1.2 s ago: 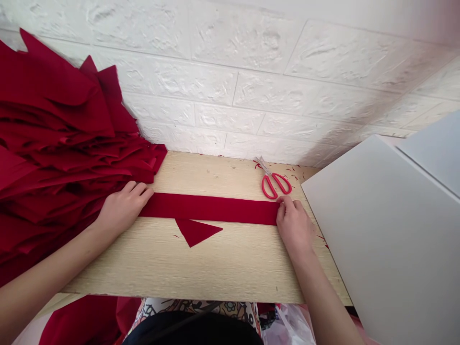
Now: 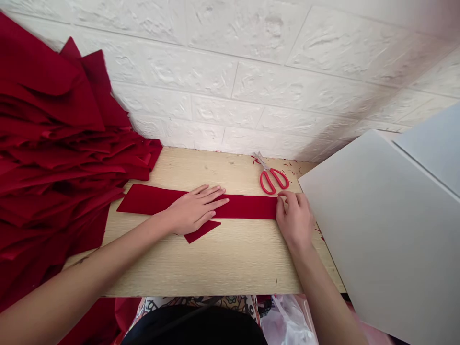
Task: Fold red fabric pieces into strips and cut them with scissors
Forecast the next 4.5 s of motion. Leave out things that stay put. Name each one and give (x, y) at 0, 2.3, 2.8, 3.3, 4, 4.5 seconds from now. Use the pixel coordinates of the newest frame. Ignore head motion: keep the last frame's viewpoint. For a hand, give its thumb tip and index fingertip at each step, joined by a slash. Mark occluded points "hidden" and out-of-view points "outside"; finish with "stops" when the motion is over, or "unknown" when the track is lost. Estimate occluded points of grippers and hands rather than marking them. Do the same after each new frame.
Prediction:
long red fabric strip: (224, 207) (215, 212) (215, 212) (215, 212) (207, 202) (194, 207)
left hand: (215, 213)/(228, 202) (216, 217)/(229, 201) (217, 217)/(230, 202) (218, 216)/(229, 202) (208, 203)/(202, 187) (179, 199)/(165, 205)

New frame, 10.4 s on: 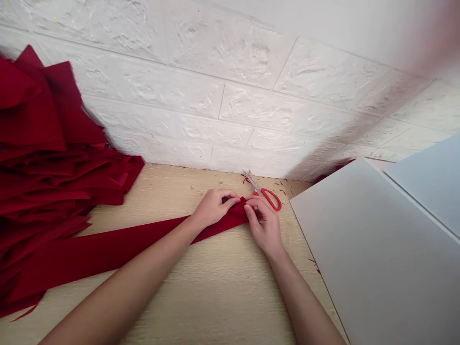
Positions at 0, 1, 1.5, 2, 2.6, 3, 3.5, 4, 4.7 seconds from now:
left hand: (240, 199)/(241, 203) (240, 201)/(242, 206) (243, 204)/(243, 207) (241, 202)/(241, 206) (242, 202)/(244, 206) (243, 201)/(243, 205) (239, 197)/(239, 200) (240, 197)/(240, 201) (250, 188)/(252, 194)
right hand: (246, 205)/(243, 207) (246, 203)/(244, 208) (246, 205)/(244, 209) (246, 204)/(244, 209) (245, 204)/(243, 209) (245, 204)/(242, 208) (246, 203)/(245, 207) (245, 205)/(243, 208) (256, 204)/(254, 203)

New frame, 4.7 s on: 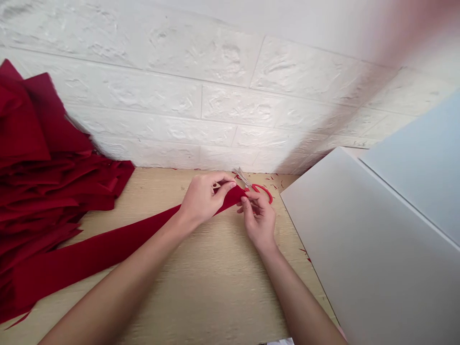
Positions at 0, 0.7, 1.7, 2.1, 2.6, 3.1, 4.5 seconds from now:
left hand: (234, 183)/(237, 189) (237, 184)/(240, 188) (240, 188)/(240, 179) (238, 190)/(237, 197) (236, 187)/(236, 194) (238, 188)/(236, 196) (242, 195)/(236, 205)

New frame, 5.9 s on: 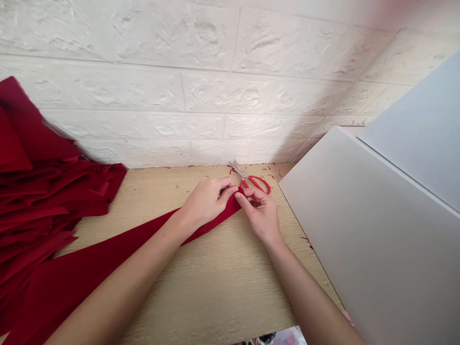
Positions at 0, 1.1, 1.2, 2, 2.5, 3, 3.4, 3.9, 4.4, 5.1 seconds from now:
long red fabric strip: (131, 241) (132, 242) (132, 242) (133, 243) (135, 242) (131, 241) (130, 241) (124, 240) (124, 242) (120, 250)
left hand: (234, 188)/(232, 198) (235, 195)/(239, 197) (236, 195)/(239, 197) (235, 190)/(231, 201) (235, 188)/(219, 199) (228, 180)/(215, 193) (226, 179)/(210, 191) (225, 181)/(217, 194) (227, 184)/(220, 197) (227, 192)/(220, 204)
right hand: (236, 193)/(238, 200) (236, 193)/(238, 198) (236, 193)/(238, 199) (239, 193)/(239, 196) (240, 192)/(240, 197) (238, 191)/(240, 197) (241, 192)/(251, 193) (237, 195)/(243, 192) (234, 199)/(239, 192) (231, 190)/(237, 206)

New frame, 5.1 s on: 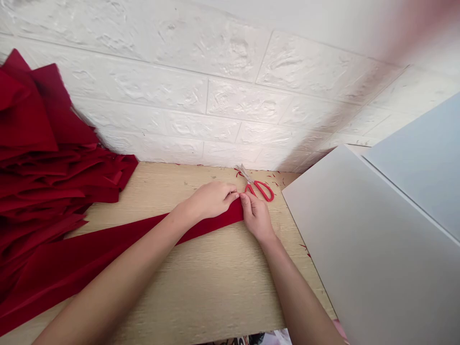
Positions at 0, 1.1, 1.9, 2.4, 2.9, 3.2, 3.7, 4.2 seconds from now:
long red fabric strip: (133, 238) (150, 238) (149, 240) (163, 243) (156, 246) (143, 249) (150, 246) (166, 240)
left hand: (236, 194)/(228, 205) (205, 215)/(201, 219) (201, 214)/(195, 221) (167, 216)/(159, 227) (105, 229)/(93, 246) (215, 259)/(210, 233) (227, 250)/(226, 217) (165, 227)/(173, 205)
right hand: (241, 193)/(243, 209) (245, 202)/(246, 212) stops

